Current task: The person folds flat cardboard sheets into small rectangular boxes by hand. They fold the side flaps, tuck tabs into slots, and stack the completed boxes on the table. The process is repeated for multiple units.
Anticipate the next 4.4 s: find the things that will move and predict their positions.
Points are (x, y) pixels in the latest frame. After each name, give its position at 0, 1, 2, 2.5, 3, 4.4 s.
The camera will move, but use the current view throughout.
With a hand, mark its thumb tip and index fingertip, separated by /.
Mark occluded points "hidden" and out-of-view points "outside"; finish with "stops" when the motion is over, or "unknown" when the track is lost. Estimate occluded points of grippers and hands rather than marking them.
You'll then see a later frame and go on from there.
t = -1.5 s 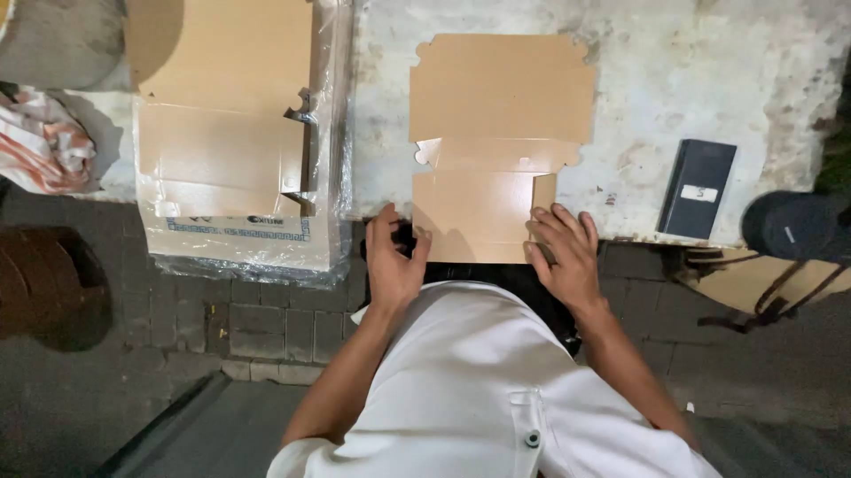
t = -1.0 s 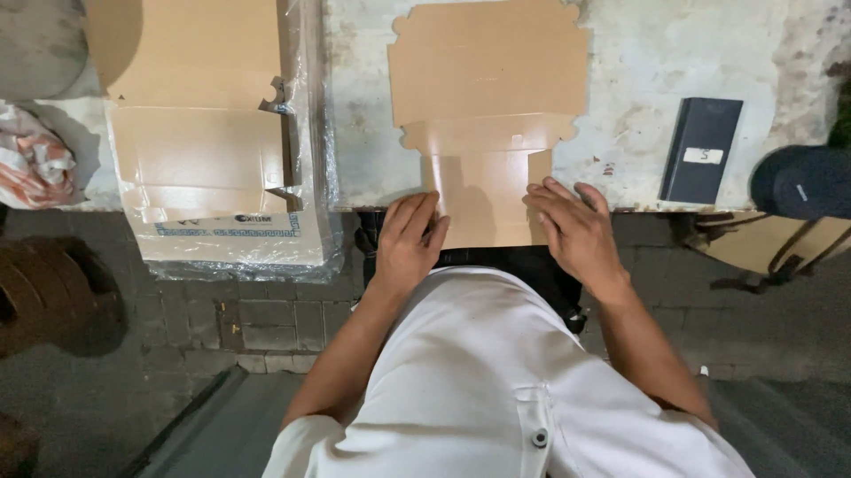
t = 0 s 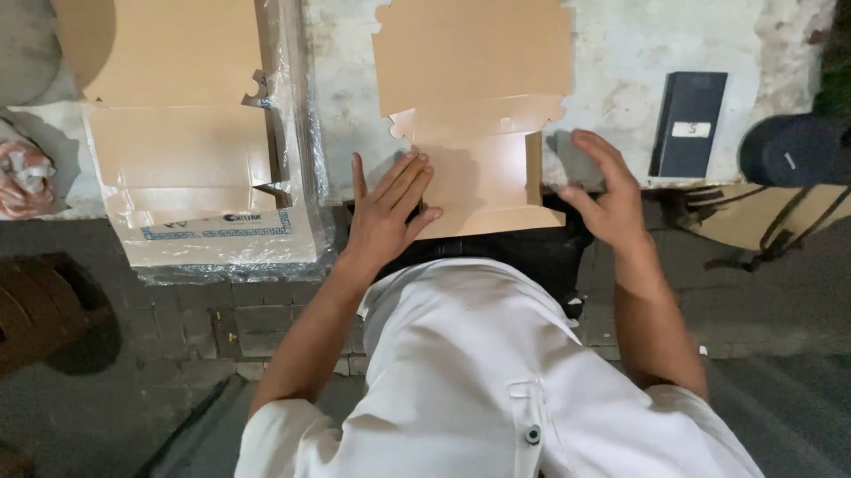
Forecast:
brown cardboard box blank: (475, 104) (477, 81) (479, 41) (476, 36) (481, 33) (483, 29)
left hand: (444, 209)/(434, 169) (409, 207)/(398, 202) (437, 186)/(447, 182) (438, 179)/(446, 175) (437, 176)/(447, 172) (438, 173)/(439, 168)
right hand: (555, 189)/(577, 136) (547, 197)/(562, 194) (527, 198)/(515, 179) (533, 204)/(519, 191) (536, 203)/(520, 195) (546, 200)/(525, 191)

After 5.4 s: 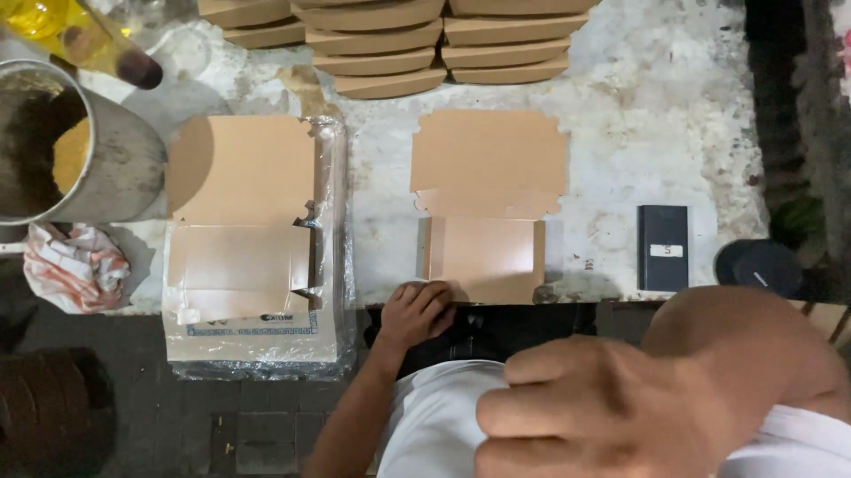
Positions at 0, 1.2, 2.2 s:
right hand: outside/(551, 454) outside outside

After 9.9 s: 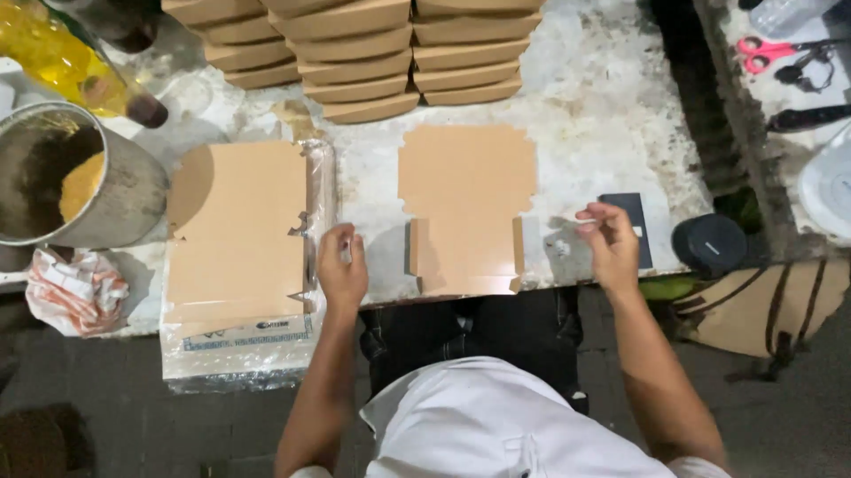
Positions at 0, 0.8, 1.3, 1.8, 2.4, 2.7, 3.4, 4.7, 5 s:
left hand: (365, 234)/(359, 220) (432, 249)/(422, 231) (434, 251)/(428, 233) (438, 254)/(433, 238) (436, 258)/(431, 238) (436, 255)/(431, 235) (437, 256)/(430, 235) (469, 241)/(461, 219) (533, 269)/(512, 232)
right hand: (578, 222)/(584, 204) (508, 230)/(524, 201) (510, 232)/(526, 203) (513, 229)/(526, 202) (516, 232)/(524, 208) (519, 229)/(527, 204) (527, 227)/(530, 204) (516, 231)/(535, 196) (520, 232)/(528, 201)

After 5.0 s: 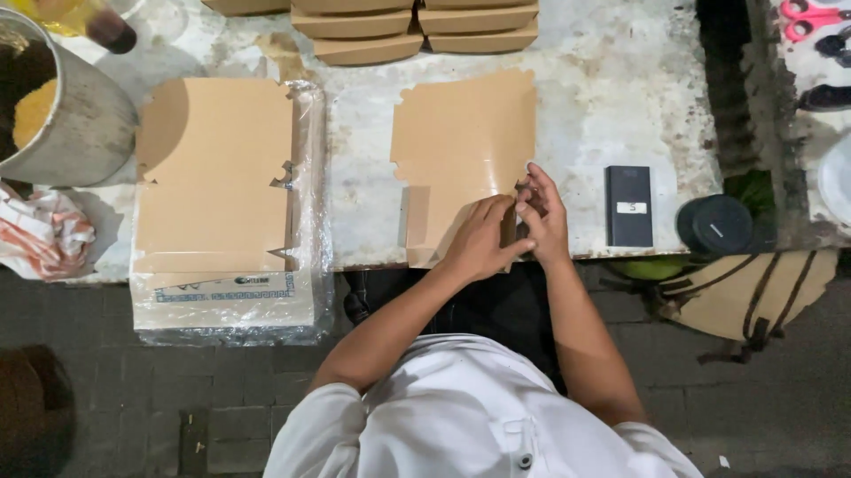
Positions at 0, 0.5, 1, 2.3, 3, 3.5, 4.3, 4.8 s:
brown cardboard box blank: (463, 173) (470, 177) (502, 159) (483, 183) (479, 216) (477, 217) (482, 196) (448, 200)
left hand: (531, 242)/(513, 202) (502, 251)/(505, 226) (442, 224)/(435, 203) (439, 199)/(429, 192) (442, 189)/(434, 158) (452, 161)/(453, 192) (462, 164)/(428, 129) (498, 198)/(510, 195)
right hand: (521, 202)/(532, 169) (506, 195)/(520, 172) (530, 186)/(544, 178) (549, 181)/(546, 173) (547, 192)/(545, 182) (524, 190)/(531, 198) (539, 180)/(538, 190) (511, 199)/(530, 176)

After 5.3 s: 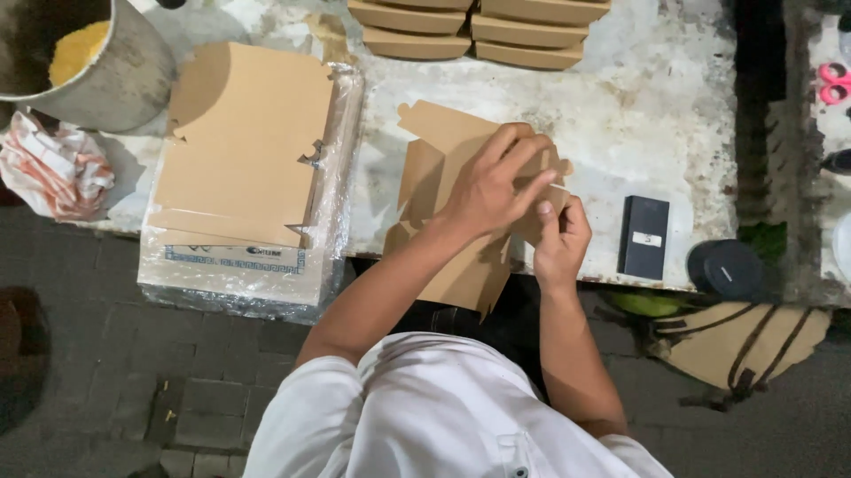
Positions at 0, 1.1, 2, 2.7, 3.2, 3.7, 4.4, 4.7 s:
brown cardboard box blank: (468, 206) (476, 216) (493, 226) (476, 227) stops
left hand: (558, 177)/(549, 148) (517, 210)/(520, 204) (477, 172)/(456, 146) (449, 153)/(459, 143) (461, 158)/(471, 145) (454, 158)/(470, 125) (458, 127)/(455, 156) (465, 137)/(450, 169)
right hand: (546, 205)/(541, 209) (546, 193)/(530, 192) (584, 188)/(579, 160) (557, 199)/(552, 173) (592, 168)/(563, 160) (586, 167)/(549, 160) (575, 195)/(553, 198) (567, 188)/(547, 165)

